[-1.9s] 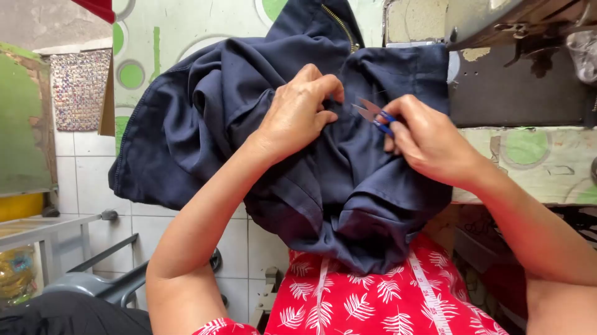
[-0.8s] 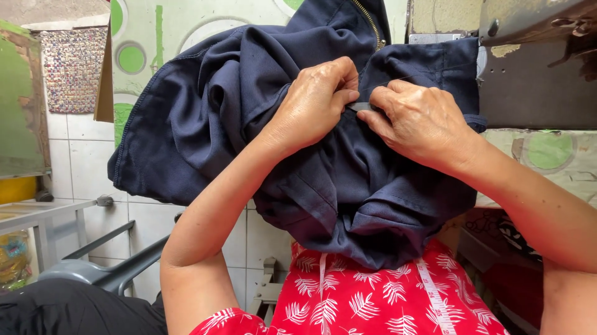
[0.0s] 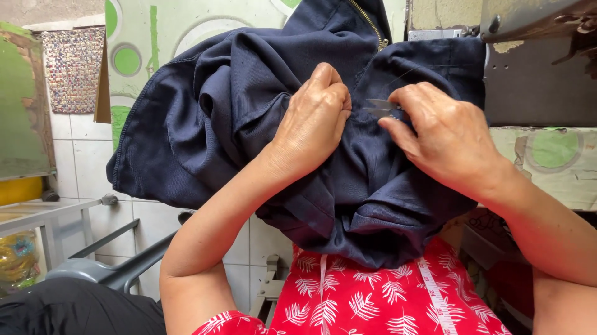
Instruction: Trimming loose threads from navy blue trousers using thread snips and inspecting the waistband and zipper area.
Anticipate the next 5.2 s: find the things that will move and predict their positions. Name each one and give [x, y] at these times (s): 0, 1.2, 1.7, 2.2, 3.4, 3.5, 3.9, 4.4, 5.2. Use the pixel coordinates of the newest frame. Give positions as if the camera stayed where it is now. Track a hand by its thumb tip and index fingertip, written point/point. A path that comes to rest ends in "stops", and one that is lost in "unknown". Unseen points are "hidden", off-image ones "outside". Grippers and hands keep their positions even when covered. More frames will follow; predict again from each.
navy blue trousers: [285, 135] [282, 138] [281, 138] [280, 138] [292, 137] [292, 136] [296, 135] [294, 137] [301, 138]
blue thread snips: [389, 110] [368, 109] [361, 115] [381, 108] [428, 120] [429, 120] [425, 122] [412, 126] [386, 139]
left hand: [343, 109]/[342, 110] [336, 105]/[337, 109] [336, 104]/[338, 109] [337, 145]/[328, 123] [384, 140]/[371, 120] [373, 134]/[363, 126] [363, 128]/[356, 116] [363, 136]/[364, 127] [364, 136]/[363, 139]
right hand: [383, 121]/[396, 104] [367, 118]/[390, 116] [359, 123]/[376, 119] [375, 118]/[395, 111] [414, 137]/[424, 118] [413, 136]/[425, 118] [408, 136]/[425, 120] [405, 137]/[420, 119] [382, 146]/[411, 148]

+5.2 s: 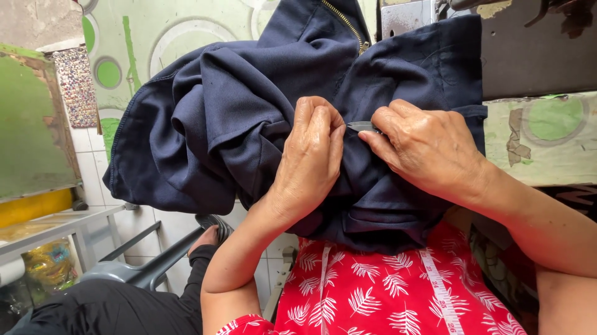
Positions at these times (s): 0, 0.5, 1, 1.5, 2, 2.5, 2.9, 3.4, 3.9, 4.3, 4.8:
blue thread snips: [367, 127] [366, 125] [364, 128] [398, 90] [396, 108] [395, 110] [387, 119] [374, 118] [400, 95] [429, 71] [432, 115]
left hand: [337, 127]/[335, 130] [339, 126]/[335, 130] [340, 127]/[336, 133] [382, 156]/[368, 155] [341, 121]/[338, 123] [355, 120]/[351, 121] [344, 118]/[345, 121] [347, 123]/[349, 124] [387, 240]/[400, 236] [369, 173]/[368, 136] [359, 134]/[348, 132]
right hand: [363, 134]/[394, 133] [364, 130]/[391, 131] [361, 135]/[389, 135] [390, 103]/[406, 96] [388, 119]/[405, 110] [387, 121]/[405, 110] [380, 128]/[401, 122] [373, 122]/[398, 127] [397, 98]/[384, 78] [405, 85]/[410, 83] [404, 126]/[408, 113]

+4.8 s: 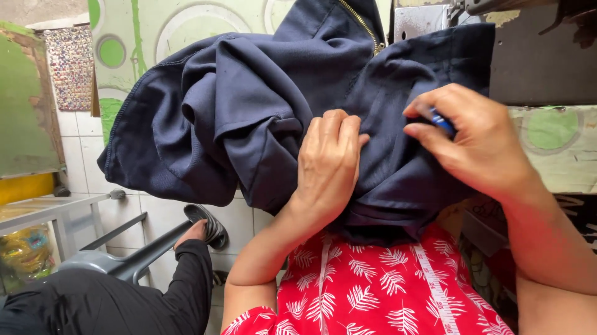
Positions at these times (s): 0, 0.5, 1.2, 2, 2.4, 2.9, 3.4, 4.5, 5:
navy blue trousers: [283, 126] [282, 125] [281, 126] [280, 123] [284, 122] [283, 122] [281, 121] [273, 124] [269, 123]
blue thread snips: [436, 117] [419, 124] [380, 127] [400, 104] [400, 119] [379, 124] [402, 106] [404, 123] [411, 105]
left hand: [363, 132]/[353, 129] [344, 126]/[344, 133] [347, 137]/[356, 135] [351, 131]/[359, 111] [348, 117]/[352, 121] [351, 119]/[353, 122] [350, 119]/[351, 110] [349, 90]/[339, 98] [350, 115]/[336, 115]
right hand: [407, 127]/[413, 115] [399, 144]/[414, 111] [376, 129]/[399, 135] [392, 106]/[390, 97] [384, 128]/[397, 107] [374, 125]/[393, 125] [383, 113]/[399, 94] [409, 119]/[389, 104] [398, 112]/[408, 95]

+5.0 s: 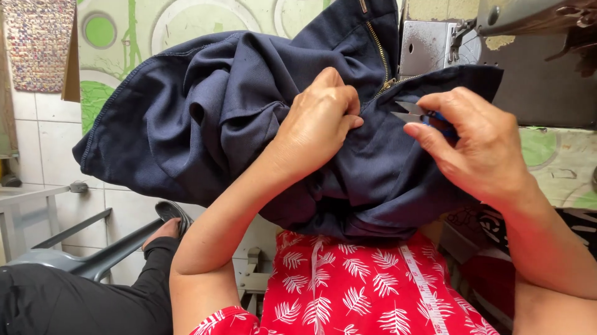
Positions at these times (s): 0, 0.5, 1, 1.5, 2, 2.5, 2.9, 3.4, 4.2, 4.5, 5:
navy blue trousers: [277, 123] [273, 126] [274, 125] [275, 125] [274, 125] [278, 128] [281, 129] [273, 129] [286, 125] [290, 130] [256, 124]
blue thread snips: [423, 117] [377, 123] [369, 126] [368, 125] [361, 124] [384, 111] [384, 112] [383, 113] [525, 135] [468, 174] [302, 253]
left hand: [359, 122]/[347, 121] [346, 112]/[339, 116] [347, 111]/[341, 114] [346, 113]/[343, 118] [345, 116]/[339, 122] [340, 131]/[340, 135] [345, 214]/[353, 219] [321, 141]/[320, 145] unknown
right hand: [410, 123]/[421, 107] [369, 132]/[386, 123] [362, 132]/[391, 134] [362, 134]/[389, 134] [360, 126]/[385, 135] [375, 117]/[393, 113] [375, 120]/[390, 112] [376, 121]/[392, 112] [491, 119]/[522, 106] [445, 184]/[463, 156] [306, 244]/[266, 208]

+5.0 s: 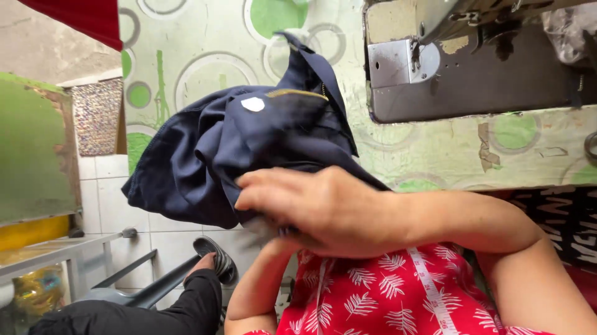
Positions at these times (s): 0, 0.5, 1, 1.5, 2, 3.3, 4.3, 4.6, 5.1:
navy blue trousers: [257, 144] [272, 141] [282, 155] [312, 163] [295, 160] [300, 163] [300, 162] [298, 161] [293, 164]
blue thread snips: [285, 230] [372, 157] [442, 119] [438, 143] [457, 129] [454, 133] [433, 117] [491, 91] [395, 155]
left hand: [336, 178]/[336, 141] [257, 132]/[279, 126] [217, 143]/[225, 129] [291, 153]/[292, 122] [372, 147]/[377, 126] [377, 124]/[384, 131] [372, 126]/[377, 119] [363, 143]/[372, 130] [368, 145]/[361, 155]
right hand: [290, 225]/[251, 194] [347, 166]/[344, 143] [407, 121]/[407, 106] [416, 138]/[419, 125] [428, 128]/[423, 109] [425, 141]/[440, 121] [418, 122]/[405, 97] [477, 91]/[482, 78] [388, 157]/[386, 150]

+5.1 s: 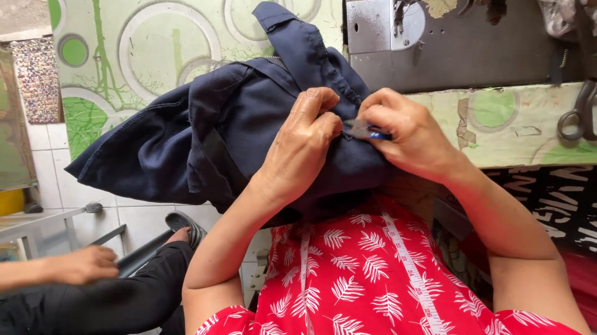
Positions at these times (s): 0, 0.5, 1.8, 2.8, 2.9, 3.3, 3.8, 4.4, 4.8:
navy blue trousers: [261, 138] [255, 140] [252, 144] [252, 144] [253, 142] [262, 144] [257, 144] [281, 131] [286, 136]
blue thread snips: [368, 131] [375, 140] [386, 139] [394, 127] [387, 132] [501, 52] [514, 75] stops
left hand: [340, 119]/[332, 130] [323, 133]/[330, 120] [351, 123]/[356, 124] [346, 162]/[348, 164] [353, 132]/[355, 121] [351, 129]/[350, 128] [361, 122]/[357, 115] outside [376, 66]/[374, 53]
right hand: [362, 133]/[361, 125] [356, 146]/[353, 123] [379, 150]/[389, 138] [375, 129]/[387, 126] [378, 136]/[387, 129] [507, 75]/[511, 48] [355, 133]/[355, 129] [328, 174]/[312, 167] [387, 207]/[397, 197]

